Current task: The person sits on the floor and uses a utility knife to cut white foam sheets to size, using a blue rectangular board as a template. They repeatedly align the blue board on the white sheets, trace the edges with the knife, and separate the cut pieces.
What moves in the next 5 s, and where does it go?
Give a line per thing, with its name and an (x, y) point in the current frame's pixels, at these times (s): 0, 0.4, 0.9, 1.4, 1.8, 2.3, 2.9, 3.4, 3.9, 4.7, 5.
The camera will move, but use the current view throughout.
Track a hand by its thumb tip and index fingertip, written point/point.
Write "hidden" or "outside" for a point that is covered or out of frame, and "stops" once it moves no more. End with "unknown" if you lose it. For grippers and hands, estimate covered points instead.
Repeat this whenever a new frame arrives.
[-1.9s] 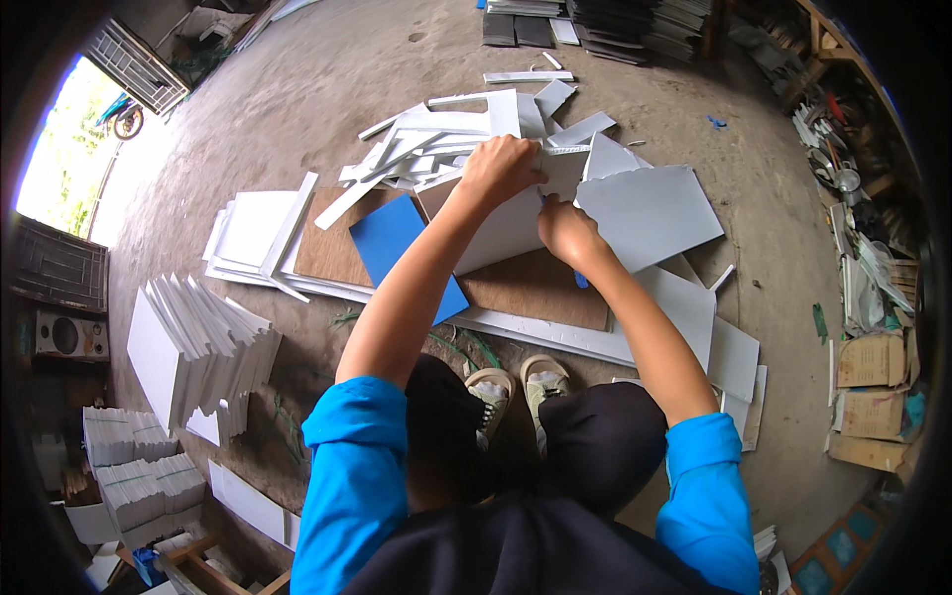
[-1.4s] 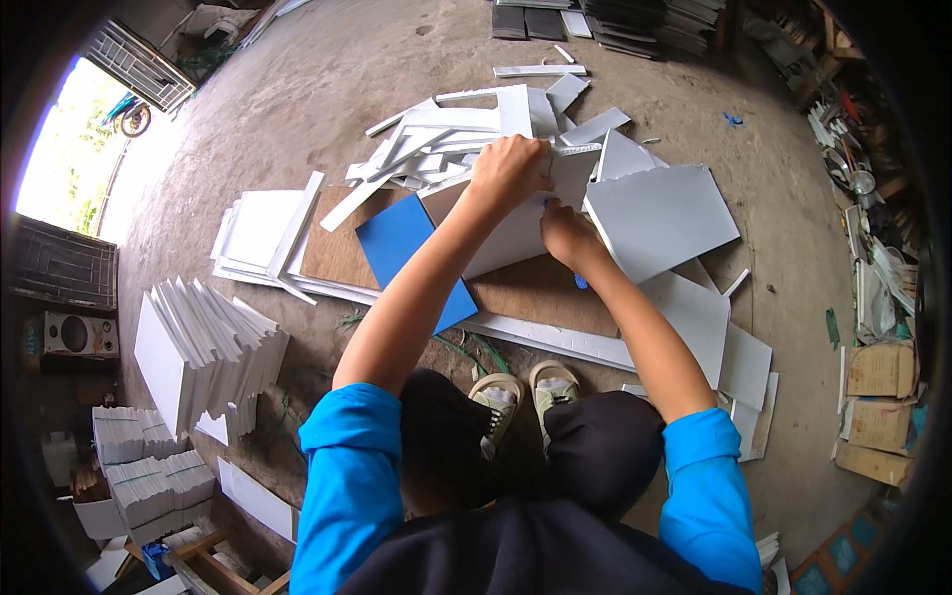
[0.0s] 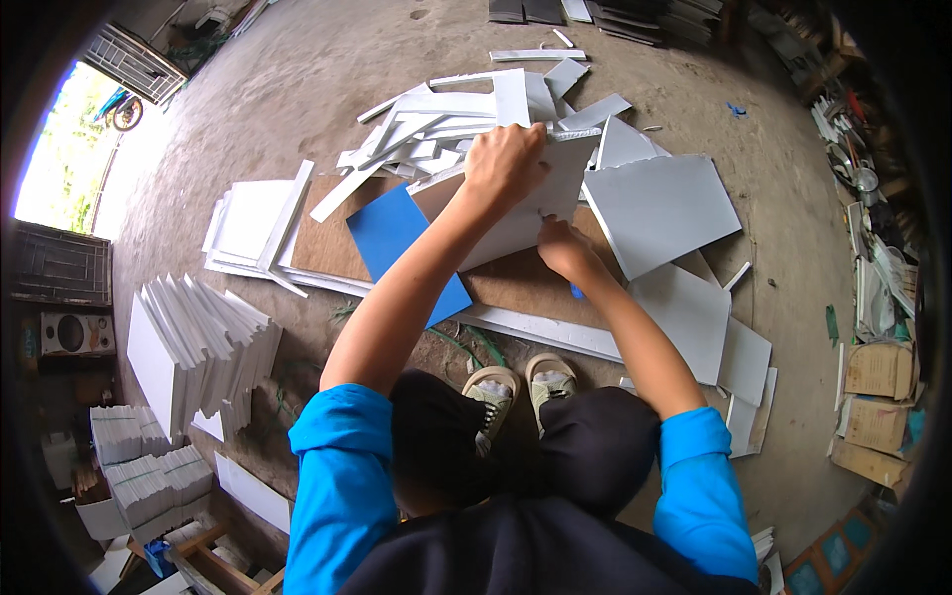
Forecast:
blue utility knife: (564, 260) (556, 274) (566, 292) (547, 274) (563, 289) (563, 289) (563, 289) (563, 289) (563, 289) (642, 306) (666, 326)
small white foam sheet: (506, 213) (509, 208) (483, 208) (423, 231) (298, 246) (152, 358) stops
white foam strip: hidden hidden (547, 176) (506, 169) stops
left hand: (545, 171)/(531, 147) (548, 176)/(534, 153) (526, 161)/(508, 130) (309, 193)/(313, 195) (250, 339)/(245, 308) (165, 430)/(162, 417) (168, 403)/(155, 400) (433, 250)/(422, 221) (497, 273)/(497, 254) (550, 239)/(545, 232) (615, 262)/(596, 238)
right hand: (545, 233)/(551, 230) (544, 259)/(546, 255) (547, 278)/(558, 270) (547, 272)/(556, 257) (424, 245)/(424, 226) (184, 357)/(180, 310) (192, 358)/(181, 330) (591, 199)/(581, 187) (586, 266)/(589, 252) (643, 322)/(649, 304) (666, 344)/(676, 327)

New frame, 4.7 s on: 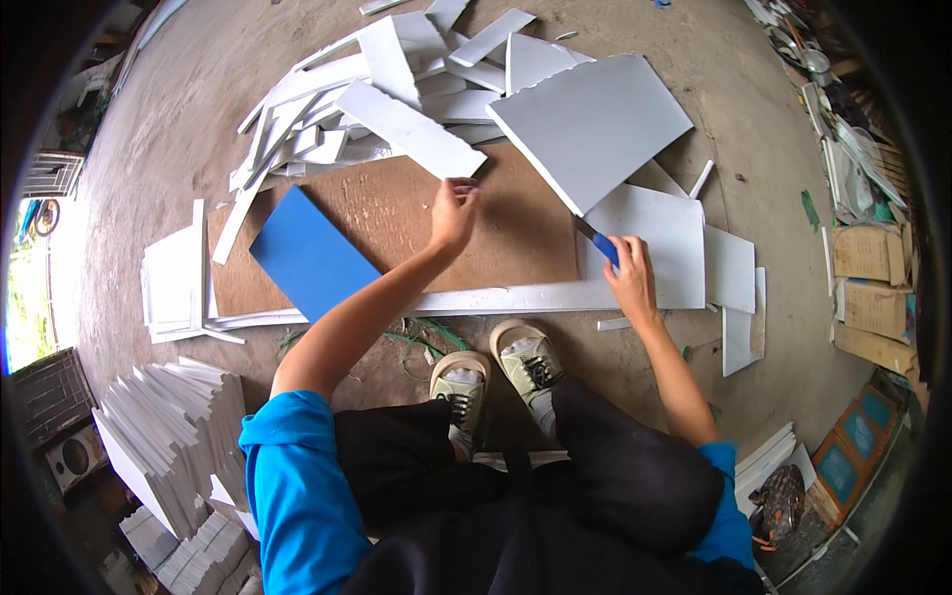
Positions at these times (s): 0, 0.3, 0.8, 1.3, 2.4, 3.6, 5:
blue rectangular board: (314, 260) (314, 260) (314, 260) (314, 260) (330, 264) (455, 212) (460, 214)
blue utility knife: (604, 245) (637, 257) (648, 277) stops
long white foam sheet: (591, 128) (606, 128) (611, 126) (537, 274) (495, 189) (518, 152) (518, 152)
left hand: (475, 193)/(468, 186) (560, 198)/(531, 176) (542, 180)/(503, 155) (404, 332)/(388, 290) (340, 324)/(327, 331) (375, 235)/(369, 217) (378, 249)/(370, 226)
right hand: (609, 260)/(612, 238) (641, 275)/(648, 254) (652, 241)/(665, 219) (602, 230)/(605, 203) (468, 254)/(462, 219) (558, 204)/(572, 171) (561, 198)/(570, 167)

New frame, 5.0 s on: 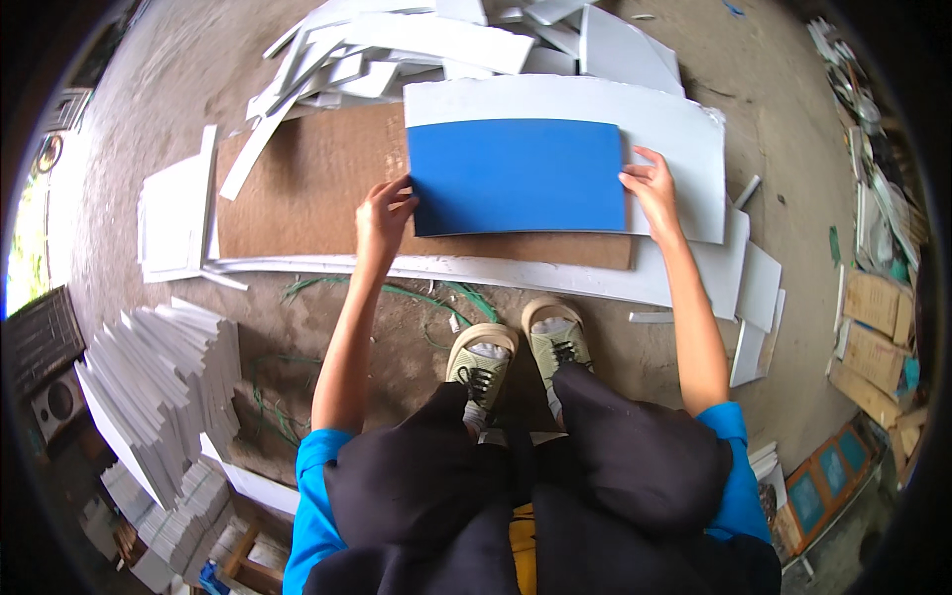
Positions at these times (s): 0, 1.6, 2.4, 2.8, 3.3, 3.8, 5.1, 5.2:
blue rectangular board: (516, 177) (514, 178) (520, 173) (471, 190) (486, 201) (484, 200) (487, 236) (487, 236)
blue utility knife: (696, 285) (696, 285) (696, 285) (696, 285) (699, 289) (702, 293) (764, 306) (763, 307)
long white foam sheet: (580, 116) (580, 116) (580, 116) (580, 116) (597, 161) (585, 141) stops
left hand: (415, 201)/(409, 173) (577, 239)/(581, 166) (440, 157)/(400, 162) (395, 189)/(358, 188) (500, 192)/(514, 151) (586, 216)/(591, 193) (710, 192)/(701, 183) (710, 191)/(703, 186)
right hand: (620, 181)/(634, 150) (607, 181)/(616, 149) (616, 178)/(625, 144) (565, 176)/(577, 143) (633, 196)/(649, 175) (661, 264)/(676, 246) (733, 210)/(701, 196) (734, 204)/(703, 192)

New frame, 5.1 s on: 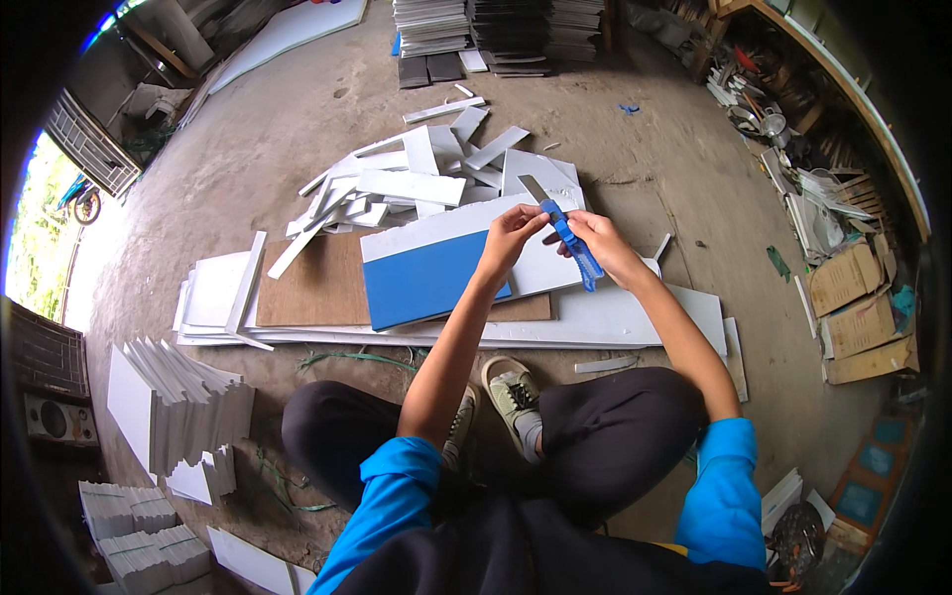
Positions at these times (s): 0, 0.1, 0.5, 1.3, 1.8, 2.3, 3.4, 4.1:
blue utility knife: (564, 234) (556, 232) (542, 223) (518, 231) (503, 221) (522, 269) (507, 228) (528, 295)
left hand: (546, 215)/(548, 217) (543, 213)/(546, 217) (539, 206)/(542, 209) (487, 254)/(482, 241) (490, 257)/(483, 241) (490, 255)/(483, 241) stops
right hand: (569, 220)/(551, 224) (565, 216)/(550, 221) (554, 218)/(553, 242) (517, 262)/(525, 262) (497, 255)/(505, 251) (520, 308)/(523, 303) (497, 248)/(503, 251) (522, 324)/(524, 320)

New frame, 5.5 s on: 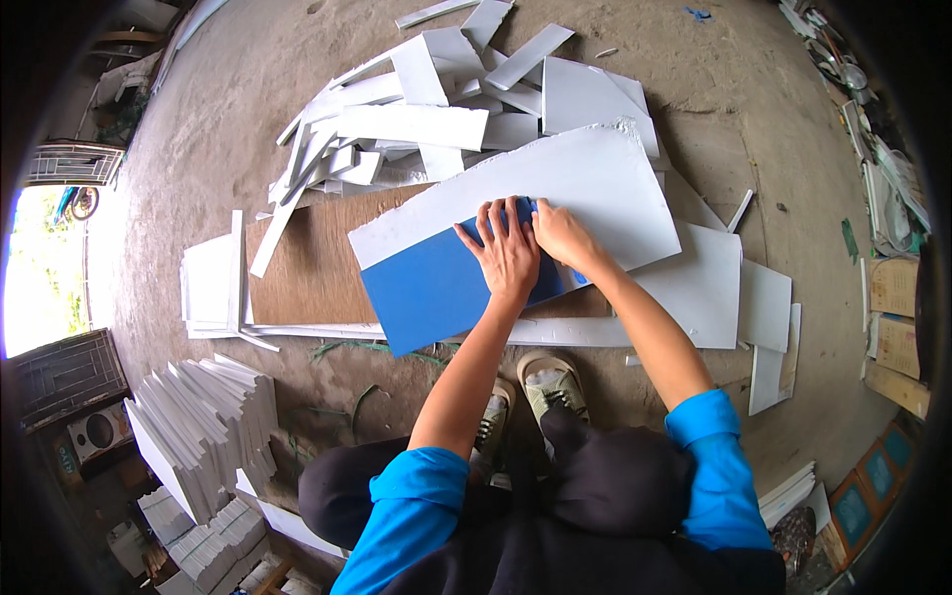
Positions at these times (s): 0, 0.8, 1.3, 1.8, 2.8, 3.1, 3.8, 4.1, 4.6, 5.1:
blue rectangular board: (458, 277) (458, 275) (463, 272) (445, 230) (450, 261) (454, 257) (453, 256) (451, 256) (447, 260) (450, 267)
blue utility knife: (558, 242) (588, 325) (579, 281) (558, 233) (590, 247) (572, 290) (574, 290) (582, 285) (582, 246) (545, 223)
long white foam sheet: (528, 196) (528, 196) (528, 196) (542, 246) (557, 266) stops
left hand: (527, 226)/(510, 199) (529, 225)/(511, 195) (403, 311)/(365, 299) (387, 276)/(347, 273) (399, 301)/(352, 284) (397, 300)/(350, 281) (399, 297)/(347, 276) (403, 295)/(349, 267) (509, 193)/(501, 191) (507, 193)/(499, 194)
right hand: (535, 216)/(544, 212) (577, 317)/(584, 312) (572, 259)/(568, 257) (553, 210)/(542, 211) (585, 228)/(574, 230) (570, 267)/(559, 268) (570, 268)/(554, 265) (580, 264)/(567, 264) (573, 230)/(580, 234) (536, 209)/(547, 207)

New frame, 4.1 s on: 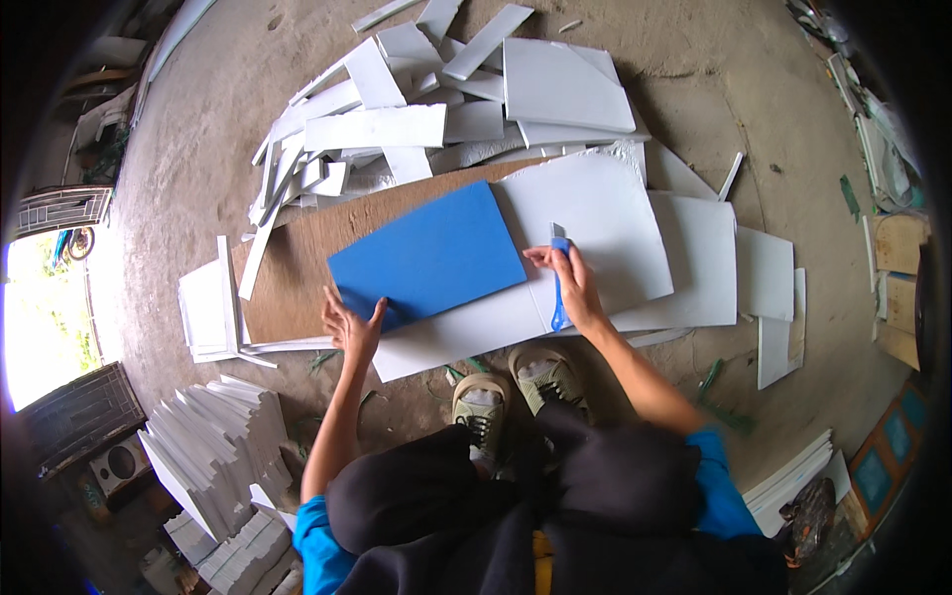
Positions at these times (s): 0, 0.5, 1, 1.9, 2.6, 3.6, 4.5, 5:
blue utility knife: (561, 272) (559, 230) (516, 212) (565, 303) (520, 212) (510, 206) (583, 331) (533, 220)
left hand: (385, 301)/(329, 280) (475, 186)/(467, 185) (473, 186)/(466, 188) (471, 184)/(463, 187) (467, 180)/(460, 187) (460, 180)/(460, 189) stops
right hand: (556, 251)/(544, 252) (547, 215)/(556, 219) (504, 199)/(517, 194) (544, 279)/(555, 280) (486, 186)/(497, 183) (493, 195)/(505, 192) (560, 308)/(569, 302) (526, 216)/(539, 213)

